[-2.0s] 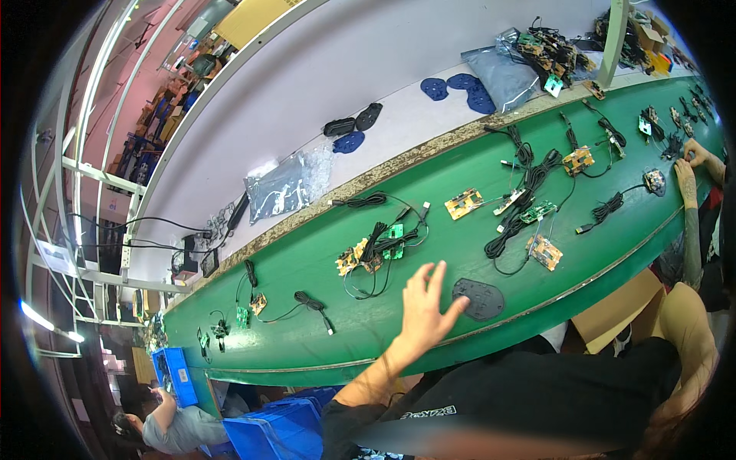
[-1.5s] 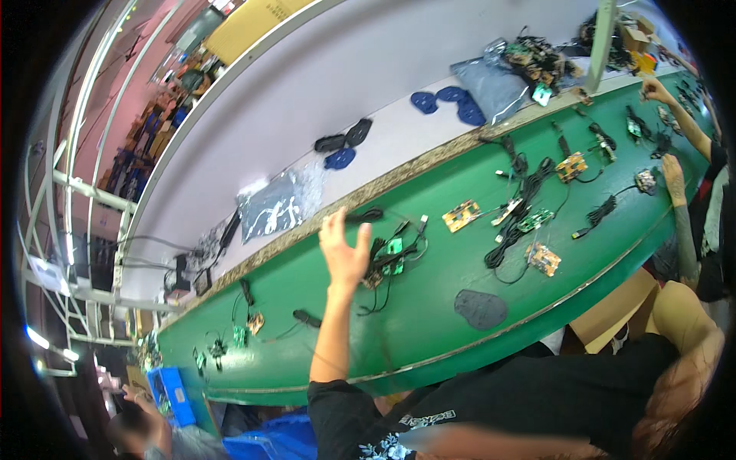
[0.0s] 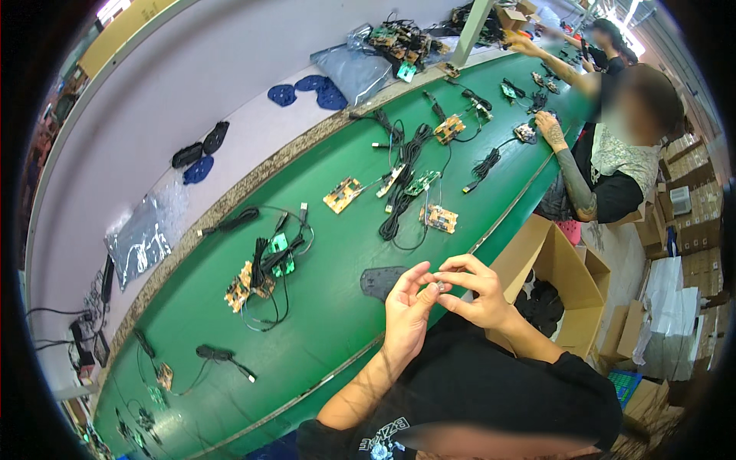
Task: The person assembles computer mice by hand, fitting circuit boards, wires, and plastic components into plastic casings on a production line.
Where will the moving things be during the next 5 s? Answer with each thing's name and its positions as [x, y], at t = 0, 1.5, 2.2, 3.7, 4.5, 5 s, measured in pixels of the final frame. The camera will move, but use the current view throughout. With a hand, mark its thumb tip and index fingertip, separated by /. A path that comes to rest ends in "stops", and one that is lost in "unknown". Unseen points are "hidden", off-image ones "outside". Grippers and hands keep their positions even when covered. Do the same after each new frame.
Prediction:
orange and green circuit board with USB cable: [438, 219] [438, 219] [438, 219] [481, 210] [419, 229] [325, 257]
small clear sensor lens: [439, 286] [397, 272] stops
white wireless earbud: hidden [454, 337] [437, 365] hidden [354, 229] [322, 296]
left hand: [433, 285]/[428, 263] [393, 304]/[397, 290] [440, 368]/[445, 364] [373, 377]/[374, 392] [383, 218]/[370, 197] [320, 333]/[323, 318]
right hand: [440, 297]/[436, 276] [413, 281]/[405, 280] [434, 345]/[423, 350] [488, 215]/[456, 200] unknown

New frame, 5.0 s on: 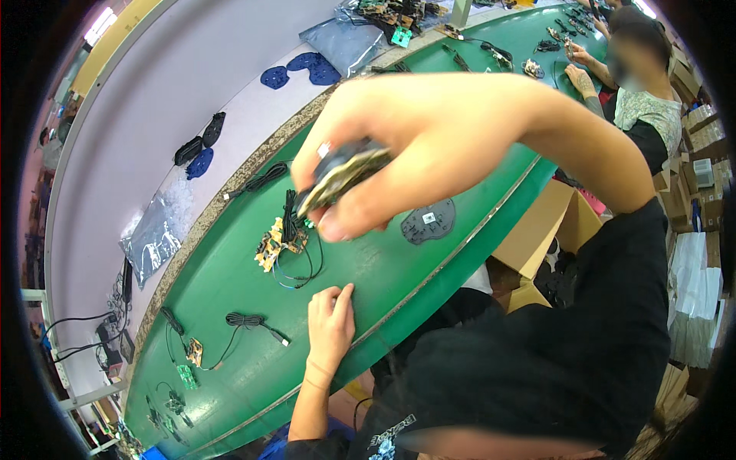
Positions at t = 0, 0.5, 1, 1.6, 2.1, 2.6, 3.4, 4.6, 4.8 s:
orange and green circuit board with USB cable: [343, 176] [408, 215] [451, 217] [424, 245] [442, 237] [415, 213] [411, 212] [409, 201] [403, 196]
white wireless earbud: [351, 254] [333, 314] stops
left hand: [348, 303]/[349, 286] [399, 240]/[393, 229] [409, 248]/[406, 239] [394, 251]/[390, 234] [386, 256]/[385, 248] [380, 258]/[380, 249] [375, 269]/[385, 247] [390, 244]/[397, 232] [394, 241]/[399, 227]
right hand: [335, 236]/[341, 218] [412, 239]/[397, 226] [442, 221]/[440, 210] [424, 243]/[415, 235] [423, 241]/[416, 227] [401, 227]/[397, 208] [401, 220]/[400, 204] [403, 215]/[401, 202] [400, 210]/[396, 197]

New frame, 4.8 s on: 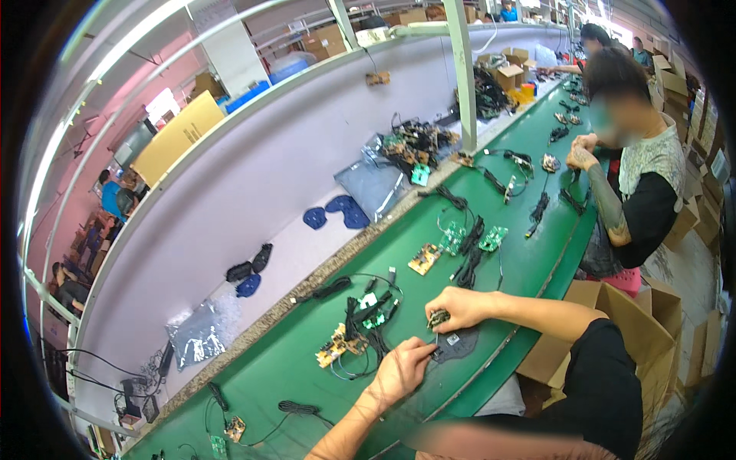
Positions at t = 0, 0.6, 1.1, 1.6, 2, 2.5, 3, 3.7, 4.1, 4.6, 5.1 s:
orange and green circuit board with USB cable: [438, 319] [419, 320] [422, 336] [423, 333] [444, 331] [451, 342] [454, 349] [456, 349] [455, 348] [457, 339] [456, 341]
left hand: [431, 359]/[435, 347] [428, 354]/[432, 347] [435, 364]/[436, 355] [433, 361]/[432, 346] [433, 361]/[427, 354] [433, 362]/[437, 345] [433, 363]/[438, 347] [433, 363]/[440, 344] [445, 363]/[441, 341] stops
right hand: [436, 332]/[432, 320] [426, 333]/[419, 317] [432, 343]/[423, 333] [431, 342]/[418, 325] [450, 338]/[443, 331] [458, 347]/[448, 339] [466, 358]/[455, 348] [470, 354]/[461, 347] [471, 353]/[460, 346] [478, 339]/[461, 322] [476, 341]/[460, 326]

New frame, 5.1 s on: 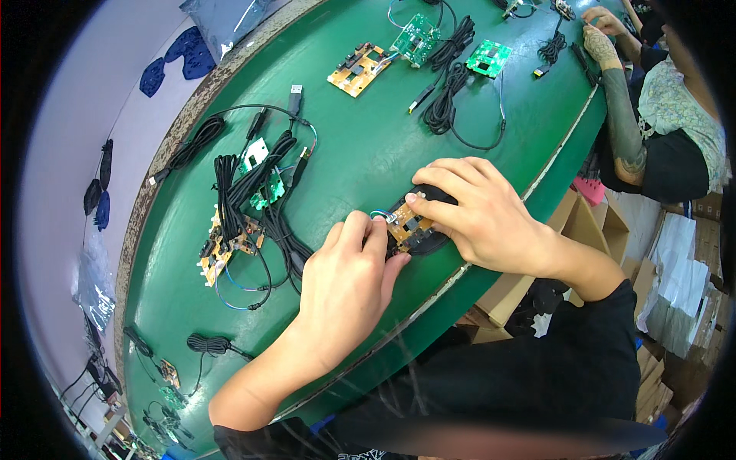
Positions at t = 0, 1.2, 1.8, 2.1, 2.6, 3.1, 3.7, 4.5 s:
black plastic mouse base: [420, 221] [414, 230] [408, 221] [406, 223] [405, 223] [402, 220] [396, 222] [525, 139]
orange and green circuit board with USB cable: [409, 224] [402, 229] [396, 220] [395, 221] [393, 224] [392, 220] [388, 219] [523, 135]
left hand: [399, 261]/[383, 225] [386, 261]/[378, 229] [380, 251]/[372, 222] [380, 249]/[372, 219] [382, 250]/[369, 217] [382, 247]/[369, 219] [372, 250]/[360, 212] [303, 322]/[307, 304]
right hand: [441, 224]/[418, 200] [419, 222]/[424, 210] [410, 214]/[414, 197] [414, 221]/[411, 203] [417, 224]/[405, 203] [404, 217]/[410, 202] [414, 237]/[397, 196] [289, 229]/[275, 205]

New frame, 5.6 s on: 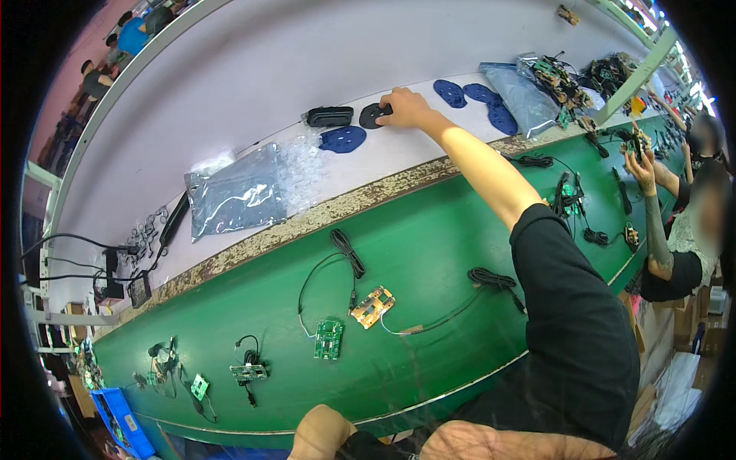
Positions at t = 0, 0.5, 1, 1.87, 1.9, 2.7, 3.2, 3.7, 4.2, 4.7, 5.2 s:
black plastic mouse base: [376, 115] [429, 125] [540, 232] [549, 317] [546, 317] [476, 336] [481, 329] [481, 328] [489, 327] [489, 327] [484, 312]
right hand: [382, 122]/[384, 108] [433, 135]/[434, 124] [538, 239]/[541, 230] [545, 315]/[550, 305] [542, 317]/[547, 307] [486, 326]/[485, 318] [497, 325]/[496, 303] [485, 320]/[486, 301] [496, 284]/[489, 264] [509, 307]/[503, 303] [497, 307]/[501, 303]

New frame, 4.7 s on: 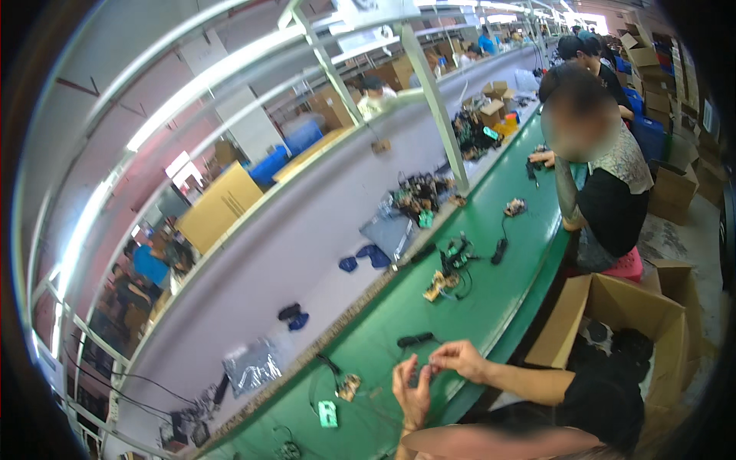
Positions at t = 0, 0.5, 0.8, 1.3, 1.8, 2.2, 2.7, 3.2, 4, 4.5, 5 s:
black plastic mouse base: [422, 376] [426, 372] [426, 376] [431, 368] [430, 371] [434, 375] [433, 379] [445, 357] [450, 350] stops
small clear sensor lens: [431, 368] [427, 366] hidden hidden hidden hidden hidden [444, 351] stops
left hand: [427, 368]/[415, 357] [436, 386]/[412, 359] [434, 387]/[412, 364] [446, 391]/[436, 370] [444, 380]/[422, 363] [439, 386]/[421, 365] [444, 383]/[424, 368] [452, 369]/[431, 352] [442, 373]/[425, 358] [446, 368]/[432, 354] [369, 421]/[353, 411]
right hand: [435, 358]/[431, 358] [437, 365]/[437, 360] [433, 369]/[434, 365] [431, 357]/[430, 352] [442, 360]/[442, 355] [434, 362]/[435, 358] [437, 372]/[437, 366] [450, 351]/[449, 348] [450, 306]/[445, 295] [449, 250]/[440, 238] [470, 265]/[467, 257]

